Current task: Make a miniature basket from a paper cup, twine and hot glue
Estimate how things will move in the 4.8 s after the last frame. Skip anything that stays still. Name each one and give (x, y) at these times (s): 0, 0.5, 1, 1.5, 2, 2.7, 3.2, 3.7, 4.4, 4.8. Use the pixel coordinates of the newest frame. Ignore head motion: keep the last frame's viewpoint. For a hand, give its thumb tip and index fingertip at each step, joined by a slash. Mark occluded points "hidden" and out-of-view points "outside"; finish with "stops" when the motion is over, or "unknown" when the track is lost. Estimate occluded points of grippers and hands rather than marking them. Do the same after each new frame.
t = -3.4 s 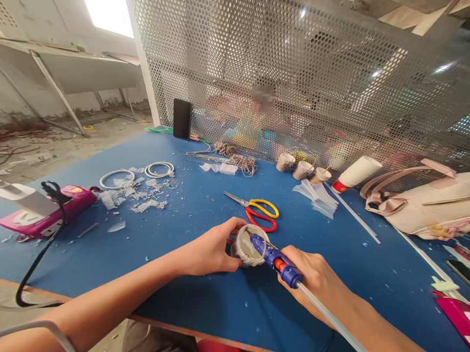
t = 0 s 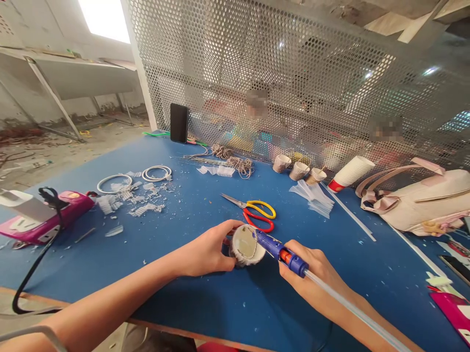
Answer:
blue hot glue gun: (281, 253) (281, 249) (281, 249) (282, 251) (284, 238) (279, 243) (278, 242) (276, 244) (300, 241) (300, 243)
left hand: (236, 264)/(251, 232) (235, 262)/(252, 232) (236, 262)/(252, 232) (237, 239)/(247, 223) (238, 235)/(251, 229) (246, 228)/(250, 229) (247, 226)/(251, 229) (247, 225)/(249, 228) (253, 223)/(251, 225) (253, 222)/(251, 222)
right hand: (285, 259)/(291, 266) (281, 255)/(289, 263) (279, 254)/(289, 264) (282, 257)/(293, 267) (282, 248)/(294, 261) (280, 250)/(283, 259) (281, 250)/(284, 259) (281, 254)/(285, 260) (297, 252)/(311, 270) (299, 255)/(310, 270)

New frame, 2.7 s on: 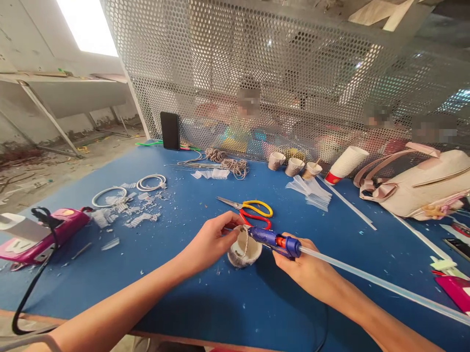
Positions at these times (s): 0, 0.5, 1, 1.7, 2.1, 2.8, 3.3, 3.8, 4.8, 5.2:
blue hot glue gun: (275, 242) (274, 241) (272, 243) (295, 238) (296, 240) (286, 246) (278, 248) (272, 244) (261, 244) (263, 244)
right hand: (276, 249)/(280, 258) (277, 249)/(281, 257) (278, 253)/(282, 258) (293, 250)/(307, 266) (295, 252)/(307, 267) (289, 259)/(293, 268) (283, 260)/(293, 266) (278, 257)/(286, 262) (270, 259)/(274, 262) (271, 258)/(273, 262)

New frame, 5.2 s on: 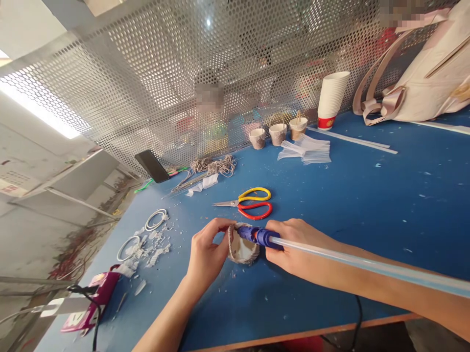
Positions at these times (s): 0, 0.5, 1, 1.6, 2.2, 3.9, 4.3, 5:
blue hot glue gun: (259, 236) (256, 236) (260, 232) (262, 236) (269, 231) (285, 191) (291, 192) (291, 191)
right hand: (272, 246)/(275, 249) (266, 246)/(271, 249) (273, 243)/(277, 246) (273, 245)/(276, 250) (279, 242)/(284, 250) (280, 195)/(279, 208) (282, 197)/(283, 209) (281, 197)/(282, 211)

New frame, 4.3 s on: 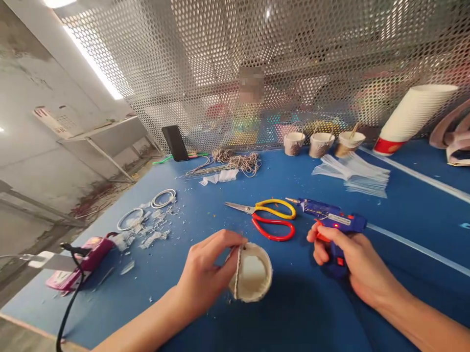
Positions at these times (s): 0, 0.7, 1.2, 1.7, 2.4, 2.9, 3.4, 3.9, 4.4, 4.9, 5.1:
miniature paper cup basket with twine handle: (250, 273) (252, 272) (252, 272) (249, 270) (246, 265) (246, 266) (244, 264) (242, 264) (245, 262) (254, 265) (254, 264)
blue hot glue gun: (332, 222) (333, 220) (332, 221) (328, 225) (304, 247) (308, 251) (310, 254) (315, 255) (329, 253) (348, 243) (331, 242)
left hand: (235, 245)/(246, 246) (235, 246)/(248, 247) (236, 244)/(247, 247) (232, 245)/(241, 249) (229, 242)/(233, 247) (227, 246)/(236, 244) (224, 247)/(232, 251) (217, 292)/(234, 223) (248, 300)/(234, 237) (252, 293)/(250, 241) (261, 295)/(242, 244)
right hand: (317, 223)/(312, 237) (316, 223)/(311, 240) (314, 223)/(311, 241) (309, 231)/(305, 244) (285, 265)/(279, 267) (288, 268)/(282, 272) (290, 271)/(284, 273) (296, 272)/(289, 273) (305, 269)/(299, 272) (321, 257)/(315, 264) (307, 257)/(303, 260)

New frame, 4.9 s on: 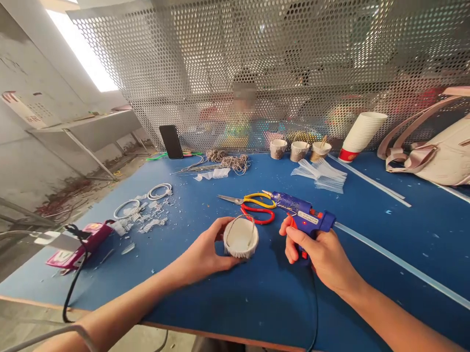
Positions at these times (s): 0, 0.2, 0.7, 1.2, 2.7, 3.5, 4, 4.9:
miniature paper cup basket with twine handle: (241, 239) (241, 239) (246, 245) (246, 244) (246, 248) stops
blue hot glue gun: (304, 215) (295, 217) (282, 221) (276, 211) (275, 216) (270, 218) (268, 219) (263, 221)
left hand: (239, 259)/(239, 223) (246, 261)/(232, 226) (238, 265)/(238, 236) (243, 270)/(236, 239) (244, 223)/(246, 230) (239, 227)/(239, 230) (238, 230)/(241, 232) (229, 235)/(235, 237)
right hand: (287, 225)/(284, 232) (279, 228)/(276, 232) (263, 233)/(264, 234) (261, 226)/(259, 228) (260, 231)/(259, 234) (259, 230)/(257, 232) (259, 228)/(259, 232) (260, 231)/(257, 225)

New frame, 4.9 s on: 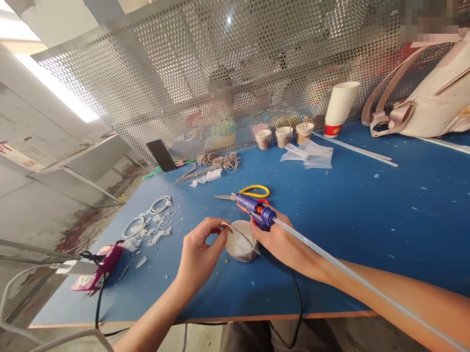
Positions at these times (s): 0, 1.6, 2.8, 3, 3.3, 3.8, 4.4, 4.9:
blue hot glue gun: (255, 211) hidden (244, 202) (264, 198) (270, 216) (259, 219) stops
left hand: (224, 230)/(230, 231) (225, 230)/(229, 222) (226, 231)/(230, 233) (227, 229)/(230, 229) (230, 229)/(231, 231) (232, 228)/(233, 231) (227, 228)/(229, 228) (225, 228)/(228, 228)

